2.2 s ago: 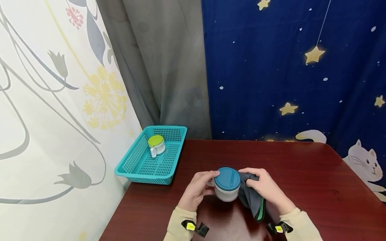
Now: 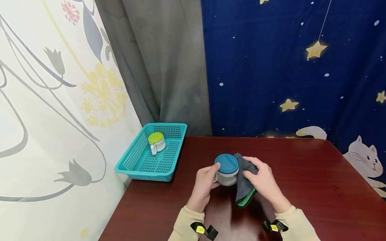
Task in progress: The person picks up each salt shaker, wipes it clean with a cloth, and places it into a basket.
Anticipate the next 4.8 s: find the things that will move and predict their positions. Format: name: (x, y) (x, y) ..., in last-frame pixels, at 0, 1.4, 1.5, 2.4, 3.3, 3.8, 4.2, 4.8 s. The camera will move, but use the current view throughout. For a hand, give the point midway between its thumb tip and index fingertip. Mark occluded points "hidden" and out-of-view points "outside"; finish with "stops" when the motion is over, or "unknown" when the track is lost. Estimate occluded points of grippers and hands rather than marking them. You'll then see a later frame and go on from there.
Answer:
salt shaker with blue lid: (227, 169) (228, 169) (230, 169) (231, 178) (230, 173) (230, 173) (231, 179) (233, 181)
dark gray and green cloth: (244, 179) (248, 177) (249, 175) (236, 171) (237, 161) (235, 163) (228, 168) (231, 165)
left hand: (218, 170) (221, 178) (222, 179) (224, 181) (224, 180) (224, 181) (223, 182) (226, 186)
right hand: (240, 164) (233, 165) (235, 162) (223, 163) (229, 155) (227, 158) (220, 165) (222, 161)

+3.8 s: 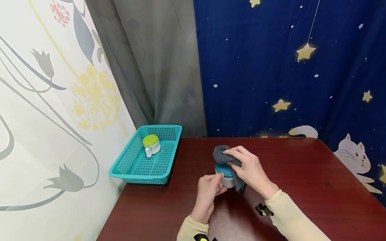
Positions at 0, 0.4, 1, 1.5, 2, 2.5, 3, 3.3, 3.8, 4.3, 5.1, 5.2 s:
salt shaker with blue lid: (226, 174) (227, 180) (229, 181) (230, 179) (227, 174) (218, 161) (212, 155) (203, 145) (184, 136) (165, 128) (166, 140) (167, 140)
dark gray and green cloth: (230, 163) (224, 168) (227, 166) (234, 164) (237, 164) (234, 166) (236, 177) (241, 181) (258, 183) (270, 188) (280, 190) (280, 190)
left hand: (220, 181) (220, 183) (223, 187) (221, 187) (218, 181) (211, 170) (203, 162) (191, 151) (170, 140) (152, 126) (155, 137) (157, 138)
right hand: (223, 159) (216, 166) (217, 162) (224, 157) (231, 154) (227, 159) (228, 170) (233, 174) (249, 176) (262, 181) (272, 183) (272, 183)

